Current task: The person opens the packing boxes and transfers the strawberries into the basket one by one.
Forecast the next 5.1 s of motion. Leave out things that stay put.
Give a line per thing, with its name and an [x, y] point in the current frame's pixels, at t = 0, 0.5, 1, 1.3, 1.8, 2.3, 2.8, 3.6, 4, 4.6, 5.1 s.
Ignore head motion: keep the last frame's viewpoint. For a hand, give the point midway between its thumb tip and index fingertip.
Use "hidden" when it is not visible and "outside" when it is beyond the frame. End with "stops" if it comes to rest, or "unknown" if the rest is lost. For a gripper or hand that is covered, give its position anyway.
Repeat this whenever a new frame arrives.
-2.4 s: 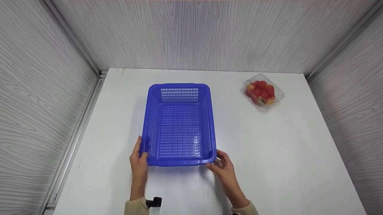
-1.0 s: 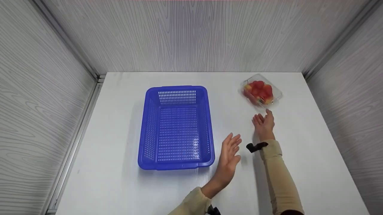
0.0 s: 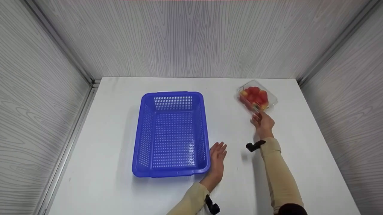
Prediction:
clear clamshell box of strawberries: [257, 97] [257, 105] [252, 115] [251, 123] [250, 132] [248, 136] [245, 135] [243, 131] stops
left hand: [216, 143] [215, 139] [218, 140] [220, 140] [226, 142] [225, 144] [226, 143] stops
right hand: [257, 108] [258, 113] [262, 125] [264, 132] [267, 139] [266, 139] [239, 141] [228, 142] stops

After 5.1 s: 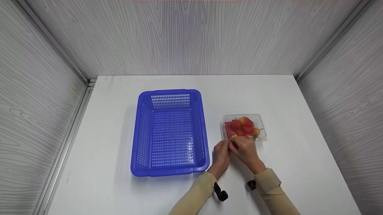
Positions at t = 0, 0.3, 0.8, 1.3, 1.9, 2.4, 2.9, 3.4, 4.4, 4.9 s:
left hand: [227, 139] [228, 138] [228, 138] [228, 139] [228, 139] [229, 140] [228, 140] [225, 140] [154, 113] [133, 111]
right hand: [228, 138] [228, 136] [231, 128] [231, 107] [244, 88] [249, 96] [249, 102] [254, 102] [227, 119] [231, 122]

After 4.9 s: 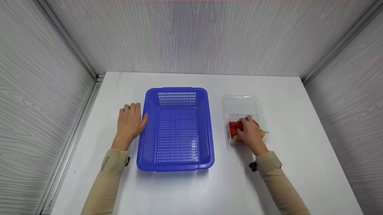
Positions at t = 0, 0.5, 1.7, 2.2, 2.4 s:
red strawberry with green leaves: [240, 125] [241, 127] [232, 106] [204, 94] [194, 94]
left hand: [140, 107] [142, 116] stops
right hand: [236, 122] [236, 125] [228, 104] [202, 92] [191, 91]

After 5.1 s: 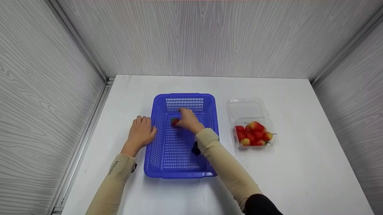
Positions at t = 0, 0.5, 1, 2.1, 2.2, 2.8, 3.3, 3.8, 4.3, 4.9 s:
red and yellow strawberry: [256, 126] [256, 126] hidden [256, 126] [256, 127] [254, 119] [240, 109] [214, 103] [193, 109] [187, 121]
right hand: [175, 114] [192, 100] [236, 101] [254, 124] [254, 124] [250, 117] [236, 106] [211, 101] [191, 108] [185, 120]

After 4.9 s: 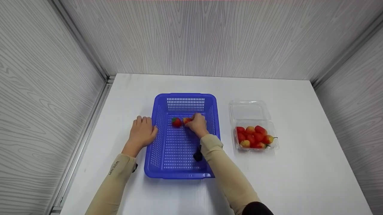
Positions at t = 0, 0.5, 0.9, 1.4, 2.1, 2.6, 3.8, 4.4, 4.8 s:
right hand: [185, 120] [186, 121] [186, 122] [185, 118] [209, 101] [237, 109] [255, 133] [254, 132] [256, 130]

